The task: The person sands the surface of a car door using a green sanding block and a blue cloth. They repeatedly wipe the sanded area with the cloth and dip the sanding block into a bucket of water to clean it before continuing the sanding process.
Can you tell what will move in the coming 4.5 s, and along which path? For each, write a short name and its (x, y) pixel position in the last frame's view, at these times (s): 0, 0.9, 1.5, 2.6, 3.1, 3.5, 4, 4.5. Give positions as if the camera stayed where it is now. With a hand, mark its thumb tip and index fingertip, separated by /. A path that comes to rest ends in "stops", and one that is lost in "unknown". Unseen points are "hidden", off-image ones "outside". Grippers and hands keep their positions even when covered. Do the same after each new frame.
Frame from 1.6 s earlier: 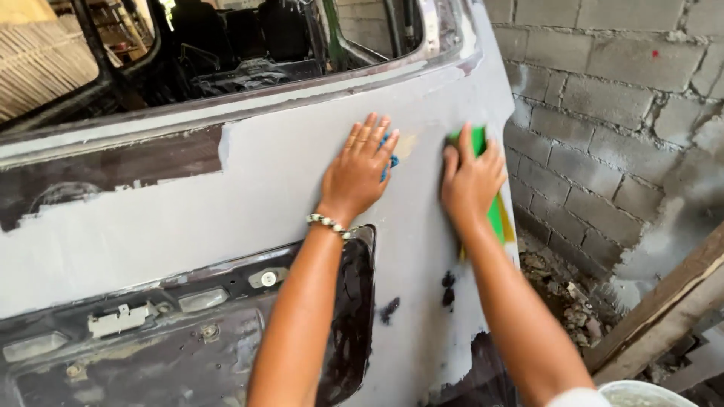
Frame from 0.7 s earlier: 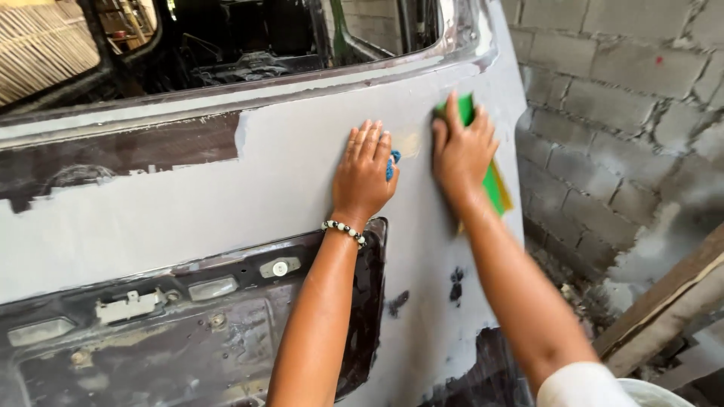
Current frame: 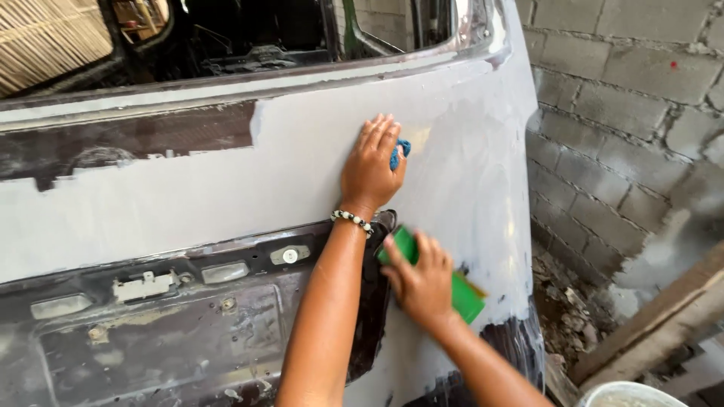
green sanding block with sandpaper: (433, 276) (435, 267) (453, 226) (490, 189) (488, 206) (459, 252) (450, 240) (461, 216)
right hand: (391, 253)/(396, 222) (396, 242)/(402, 212) (413, 207)/(419, 175) (448, 167)/(462, 137) (448, 184)/(463, 158) (422, 236)/(431, 207) (409, 223)/(416, 194) (422, 198)/(432, 167)

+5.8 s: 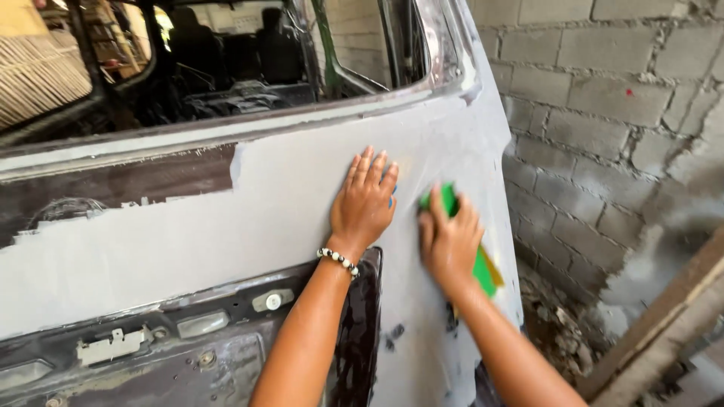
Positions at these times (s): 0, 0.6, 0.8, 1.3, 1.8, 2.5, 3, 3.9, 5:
green sanding block with sandpaper: (460, 243) (479, 239) (492, 208) (490, 179) (478, 168) (457, 198) (473, 208) (518, 164) (495, 250)
blue cloth: (390, 201) (443, 148) (459, 132) (387, 173) (388, 170) (390, 170) (395, 173) (437, 160) (445, 160)
left hand: (391, 194)/(393, 164) (442, 116)/(464, 94) (455, 134)/(473, 105) (396, 181)/(400, 147) (395, 181)/(397, 147) (395, 176)/(394, 141) (397, 180)/(400, 143) (442, 170)/(448, 131) (446, 167)/(450, 134)
right hand: (427, 209)/(441, 180) (437, 220)/(446, 189) (451, 190)/(460, 160) (453, 158)/(462, 133) (439, 149)/(451, 121) (417, 172)/(430, 142) (439, 177)/(453, 150) (488, 139)/(501, 116) (458, 228)/(471, 200)

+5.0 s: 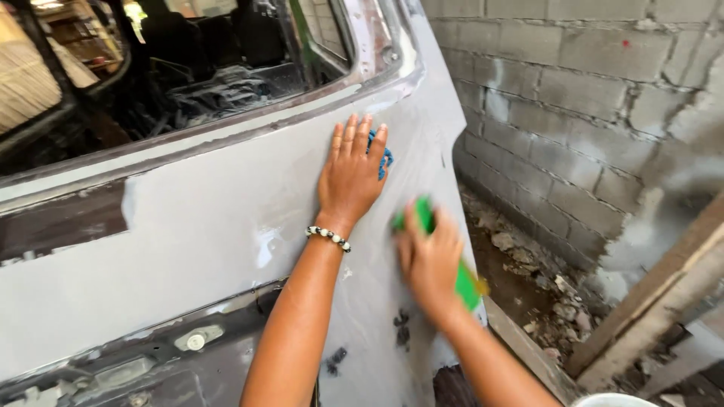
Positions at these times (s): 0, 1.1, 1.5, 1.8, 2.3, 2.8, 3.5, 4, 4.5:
green sanding block with sandpaper: (439, 256) (430, 285) (419, 285) (450, 225) (427, 349) (435, 344) (368, 318) (345, 317) (339, 313)
blue cloth: (381, 155) (381, 155) (380, 154) (400, 160) (432, 169) (461, 177) (276, 208) (286, 209) (285, 205)
left hand: (384, 162)/(384, 124) (385, 163)/(382, 124) (384, 164)/(381, 127) (369, 238)/(373, 213) (350, 193)/(355, 163) (447, 167)/(461, 145) (280, 220)/(278, 180) (286, 218)/(278, 175) (286, 215)/(274, 173)
right hand: (401, 232)/(411, 200) (397, 254)/(408, 223) (388, 253)/(398, 221) (416, 190)/(434, 160) (388, 335)/(399, 305) (393, 332)/(403, 301) (328, 286)/(331, 253) (306, 282)/(307, 250) (302, 281)/(306, 249)

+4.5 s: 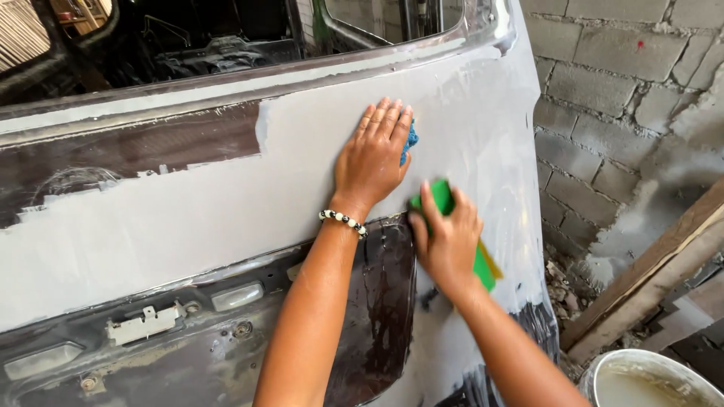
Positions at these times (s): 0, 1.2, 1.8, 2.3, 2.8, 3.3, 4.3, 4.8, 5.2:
green sanding block with sandpaper: (454, 237) (463, 155) (450, 214) (468, 216) (474, 203) (468, 236) (462, 274) (459, 300) (444, 317)
blue cloth: (408, 138) (397, 130) (399, 133) (403, 133) (409, 131) (415, 140) (417, 148) (426, 160) (427, 163)
left hand: (406, 148)/(406, 105) (400, 139)/(396, 86) (401, 142)/(403, 92) (406, 147)/(409, 113) (414, 152)/(415, 119) (425, 159)/(426, 131) (424, 153)/(425, 128) (434, 159)/(436, 129) (434, 157)/(435, 130)
right hand: (414, 211)/(425, 179) (417, 135)/(429, 100) (412, 184)/(420, 150) (426, 194)/(437, 160) (438, 173)/(450, 142) (439, 203)/(452, 172) (414, 257)/(423, 226) (412, 283)/(421, 253) (414, 279)/(428, 253)

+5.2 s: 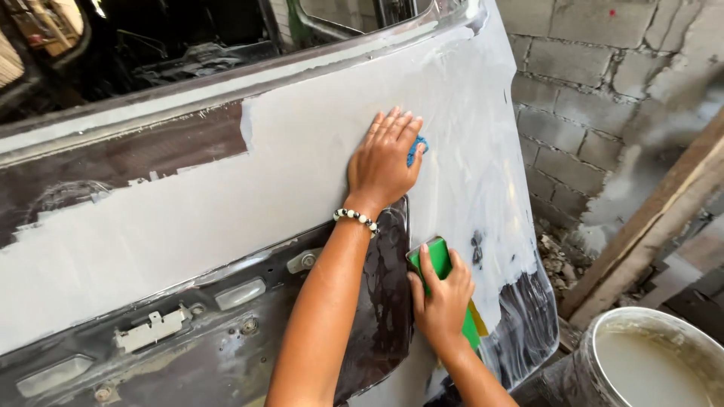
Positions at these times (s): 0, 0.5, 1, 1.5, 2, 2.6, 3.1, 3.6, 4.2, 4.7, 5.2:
green sanding block with sandpaper: (447, 297) (437, 292) (439, 276) (449, 244) (452, 255) (473, 261) (474, 285) (478, 297) (452, 398) outside outside
blue cloth: (416, 149) (421, 146) (423, 148) (421, 139) (422, 142) (426, 147) (430, 150) (431, 152) hidden hidden hidden
left hand: (423, 144)/(420, 117) (424, 139)/(420, 113) (424, 141)/(422, 113) (424, 150)/(425, 121) (426, 154)/(431, 130) (428, 156)/(432, 134) (431, 160)/(435, 138) (434, 161)/(440, 139) (456, 261)/(464, 244) (427, 402)/(441, 383) outside
right hand: (414, 265)/(426, 237) (411, 250)/(425, 223) (410, 238)/(423, 210) (419, 224)/(431, 197) (425, 232)/(440, 206) (449, 226)/(468, 204) (454, 248)/(474, 228) (461, 264)/(480, 245) (450, 354)/(473, 331) (515, 404)/(515, 387) (603, 388)/(579, 394)

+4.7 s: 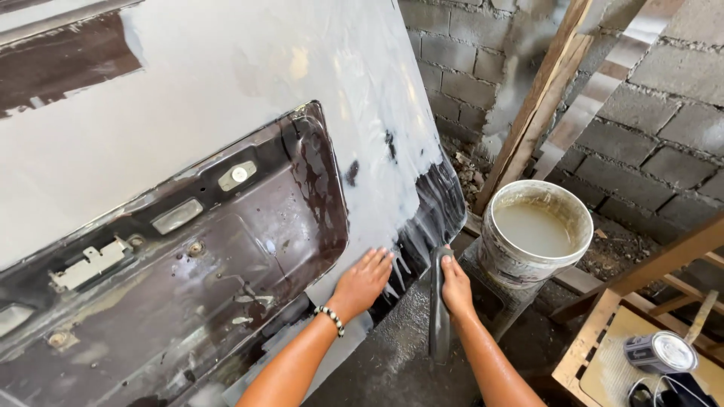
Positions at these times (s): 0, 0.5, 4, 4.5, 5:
green sanding block with sandpaper: (441, 303) (504, 278) hidden hidden (551, 219)
blue cloth: hidden hidden (337, 47) (385, 52) (397, 76)
left hand: (380, 277)/(389, 261) (449, 282)/(455, 268) (371, 48)/(361, 27) (406, 67)/(411, 38) (422, 83)/(421, 58)
right hand: (446, 258)/(446, 249) (513, 239)/(497, 249) unknown

